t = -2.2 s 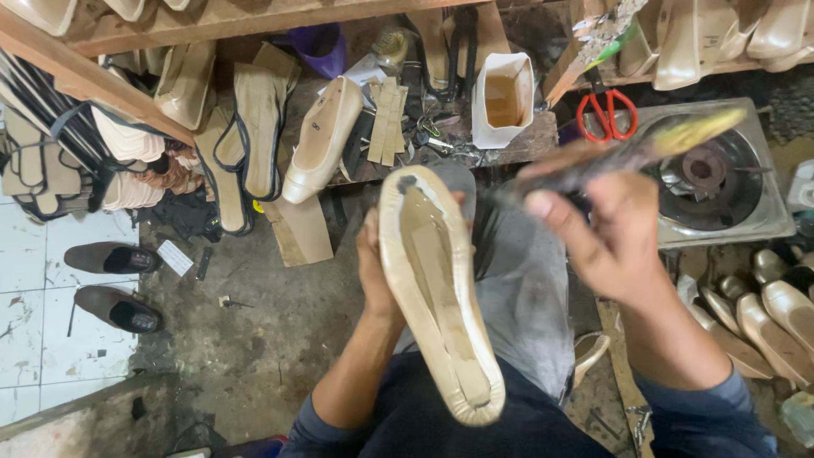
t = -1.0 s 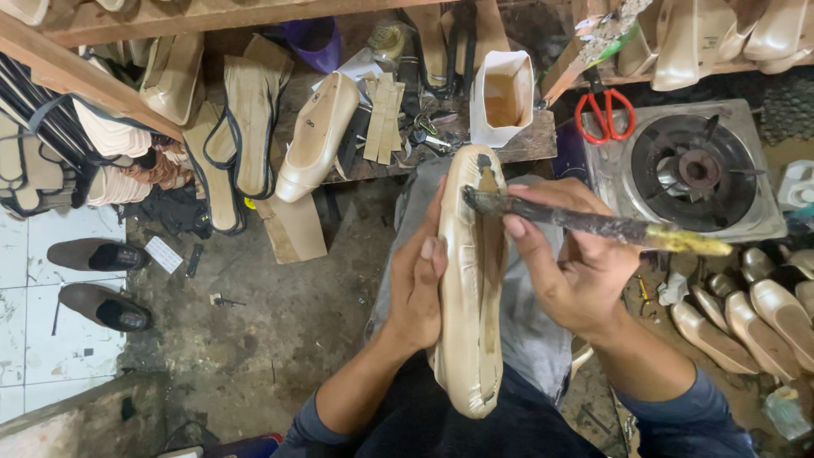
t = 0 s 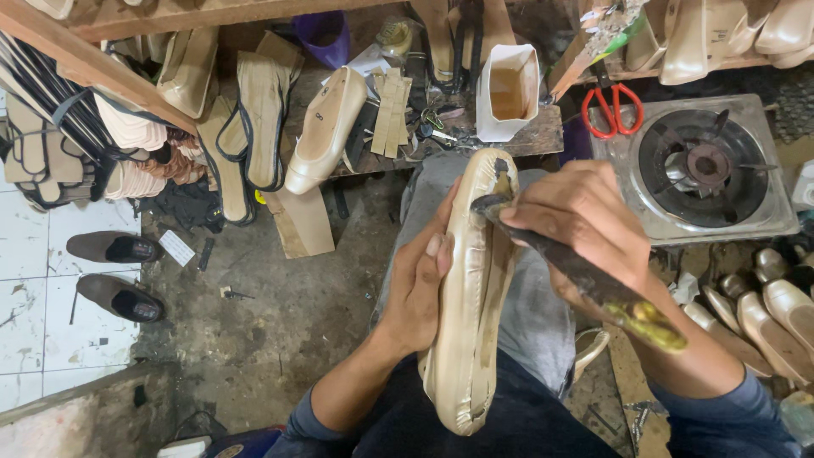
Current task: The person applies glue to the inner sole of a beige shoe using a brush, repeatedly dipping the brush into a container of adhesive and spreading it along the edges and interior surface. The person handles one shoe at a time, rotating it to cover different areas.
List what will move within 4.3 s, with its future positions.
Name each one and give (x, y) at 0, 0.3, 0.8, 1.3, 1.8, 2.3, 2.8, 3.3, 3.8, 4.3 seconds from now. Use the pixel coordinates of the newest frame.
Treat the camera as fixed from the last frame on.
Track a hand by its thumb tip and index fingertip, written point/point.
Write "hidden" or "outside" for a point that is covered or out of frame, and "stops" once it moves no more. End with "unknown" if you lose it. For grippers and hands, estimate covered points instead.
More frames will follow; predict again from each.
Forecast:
beige flat shoe: (471, 290) (470, 295) (469, 299) (466, 304) (468, 299) (429, 251) (446, 249) (469, 260) (465, 266) (462, 262)
glue brush with yellow-tipped handle: (579, 271) (571, 301) (571, 301) (569, 325) (543, 348) (518, 77) (591, 67) (600, 203) (581, 234) (563, 312)
left hand: (433, 244)/(459, 185) (430, 241)/(464, 187) (429, 243)/(465, 187) (431, 232)/(469, 194) (430, 218)/(469, 211) (374, 225)/(450, 209) (410, 230)/(435, 201) (439, 250)/(450, 201) (425, 254)/(452, 206) (424, 245)/(453, 205)
right hand: (512, 239)/(518, 214) (511, 257)/(507, 224) (518, 259)/(508, 228) (516, 281)/(500, 256) (512, 307)/(492, 289) (510, 101)/(522, 90) (546, 120)/(546, 105) (520, 215)/(524, 192) (525, 216)/(514, 199) (520, 284)/(500, 242)

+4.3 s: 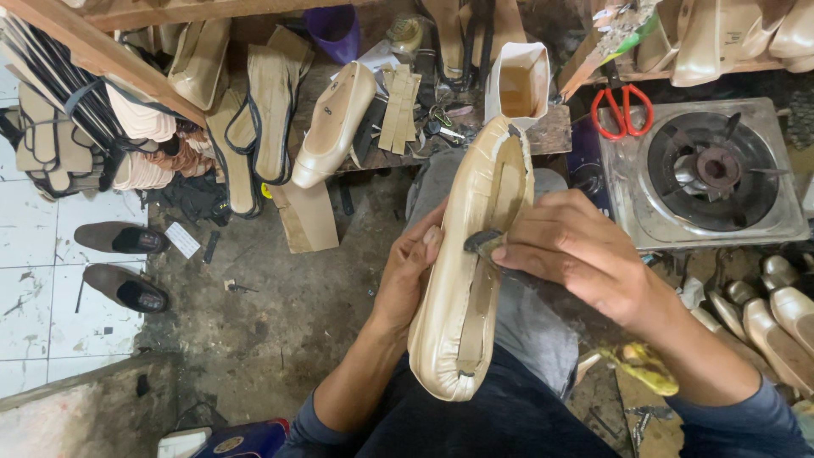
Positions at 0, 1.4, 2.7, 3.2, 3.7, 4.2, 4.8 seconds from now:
beige flat shoe: (468, 258) (475, 252) (437, 248) (418, 214) (449, 218) (494, 218) (499, 222)
glue brush with yellow-tipped handle: (570, 309) (543, 367) (628, 73) (524, 73) (605, 53) (644, 255) (670, 162)
left hand: (431, 240)/(460, 201) (438, 234)/(459, 197) (406, 223)/(426, 230) (391, 248)/(370, 209) (433, 254)/(411, 213) (485, 269)/(455, 240) (483, 278)/(462, 250)
right hand: (527, 280)/(508, 237) (501, 325)/(492, 298) (565, 115)/(567, 102) (520, 103)/(533, 92) (561, 106)/(570, 106) (544, 250)/(554, 226) (570, 199)/(576, 178)

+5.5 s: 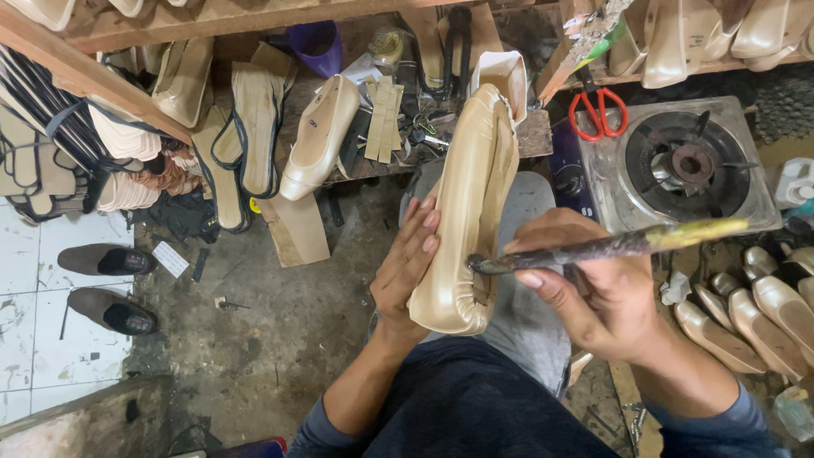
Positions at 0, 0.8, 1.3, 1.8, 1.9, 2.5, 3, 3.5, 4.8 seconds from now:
beige flat shoe: (468, 212) (466, 212) (444, 213) (431, 203) (435, 197) (472, 198) (473, 204) (477, 212) (484, 267)
glue brush with yellow-tipped handle: (607, 247) (606, 265) (529, 74) (523, 77) (543, 72) (601, 205) (603, 200) (618, 208) (614, 309)
left hand: (467, 269)/(442, 238) (462, 265)/(439, 231) (440, 256)/(410, 218) (426, 240)/(403, 205) (437, 239)/(408, 200) (466, 246)/(446, 215) (471, 252)/(451, 219) (473, 255)/(458, 224) (482, 311)/(474, 234)
right hand: (520, 267)/(521, 242) (504, 281)/(511, 248) (516, 97)/(519, 86) (516, 102)/(534, 94) (526, 110)/(548, 110) (526, 231)/(525, 214) (529, 241)/(528, 218) (536, 239)/(535, 219) (520, 272)/(524, 251)

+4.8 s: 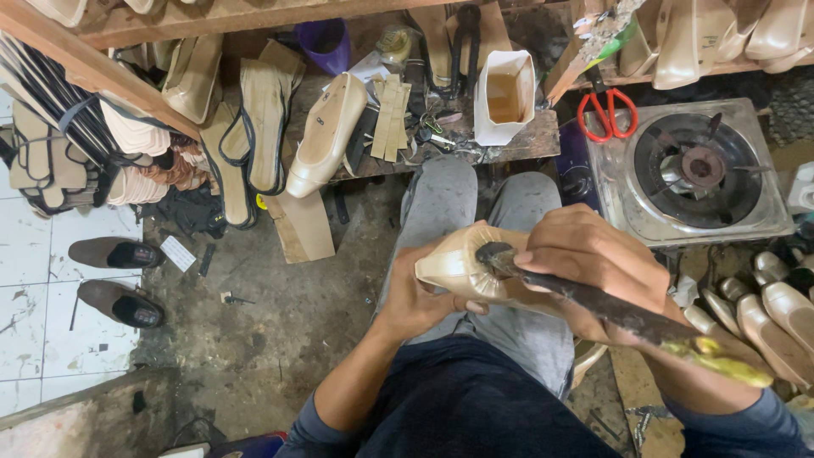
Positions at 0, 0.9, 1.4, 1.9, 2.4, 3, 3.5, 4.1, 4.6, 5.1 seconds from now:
beige flat shoe: (490, 267) (478, 274) (476, 274) (475, 281) (474, 290) (475, 297) (476, 299) (480, 301) (467, 291) (470, 285)
glue brush with yellow-tipped handle: (621, 313) (599, 257) (566, 285) (553, 275) (549, 277) (544, 285) (537, 303) (537, 295) (528, 335) (580, 201)
left hand: (487, 311)/(480, 234) (437, 251)/(441, 212) (435, 248)/(441, 211) (434, 235)/(447, 199) (434, 222)/(453, 222) (428, 221)/(453, 219) (428, 222)/(454, 219) (430, 220)/(460, 221) (417, 212)/(449, 215) (422, 230)/(452, 206)
right hand: (526, 274)/(531, 253) (517, 230)/(530, 205) (498, 244)/(511, 214) (504, 245)/(510, 202) (507, 250)/(505, 206) (507, 255)/(501, 215) (509, 272)/(494, 234) (508, 266)/(498, 229) (505, 291)/(484, 266) (508, 236)/(507, 214)

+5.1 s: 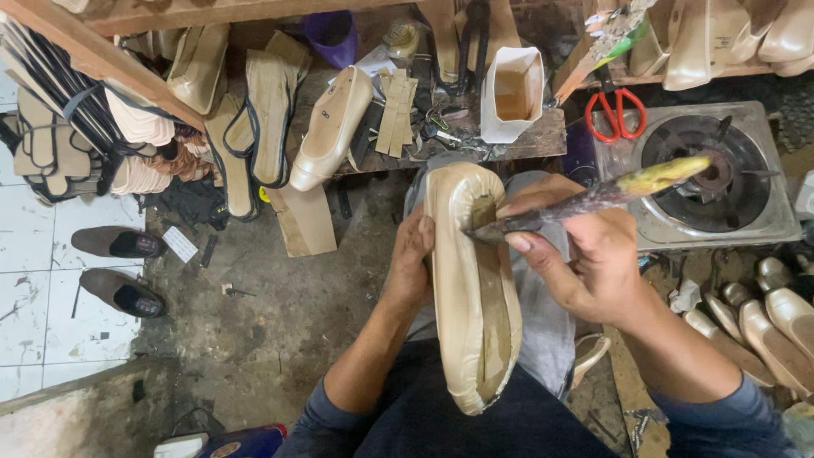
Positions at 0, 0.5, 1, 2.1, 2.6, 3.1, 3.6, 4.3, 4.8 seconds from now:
beige flat shoe: (473, 284) (471, 280) (469, 278) (453, 239) (442, 198) (461, 218) (429, 222) (449, 250) (510, 228)
glue brush with yellow-tipped handle: (588, 201) (608, 168) (602, 151) (604, 145) (468, 314) (539, 191) (596, 188) (501, 89) (501, 89)
left hand: (426, 227)/(456, 203) (434, 249)/(455, 201) (431, 249)/(452, 205) (392, 202)/(438, 193) (401, 180)/(454, 175) (424, 198)/(472, 187) (403, 201)/(439, 191) (412, 229)/(460, 217) (468, 197)/(499, 168)
right hand: (514, 235)/(513, 212) (526, 220)/(529, 207) (529, 209)/(535, 204) (538, 194)/(532, 174) (456, 285)/(441, 261) (490, 217)/(486, 205) (532, 189)/(531, 172) (525, 200)/(506, 133) (558, 304)/(583, 258)

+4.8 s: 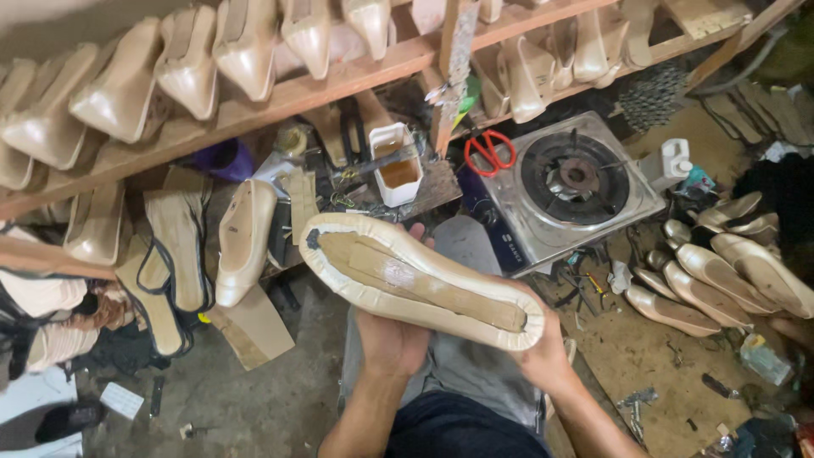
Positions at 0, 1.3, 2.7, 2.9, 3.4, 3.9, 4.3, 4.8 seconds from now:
beige flat shoe: (420, 282) outside hidden hidden hidden hidden hidden hidden
beige flat shoe: (547, 369) (547, 369) (547, 369) (547, 369) (547, 369) (558, 368) (575, 324) (396, 268)
left hand: (369, 270)/(391, 234) (367, 299)/(364, 298) (556, 397)/(578, 380) (556, 400)/(581, 381) (348, 327)/(340, 303) (347, 325)/(337, 304) (481, 341)/(464, 300) (319, 231)/(379, 180)
right hand: (487, 336)/(494, 286) outside (621, 164)/(636, 152) (626, 159)/(642, 150) (576, 350)/(582, 347) (542, 365)/(537, 353) (558, 367)/(569, 330) (428, 335)/(458, 270)

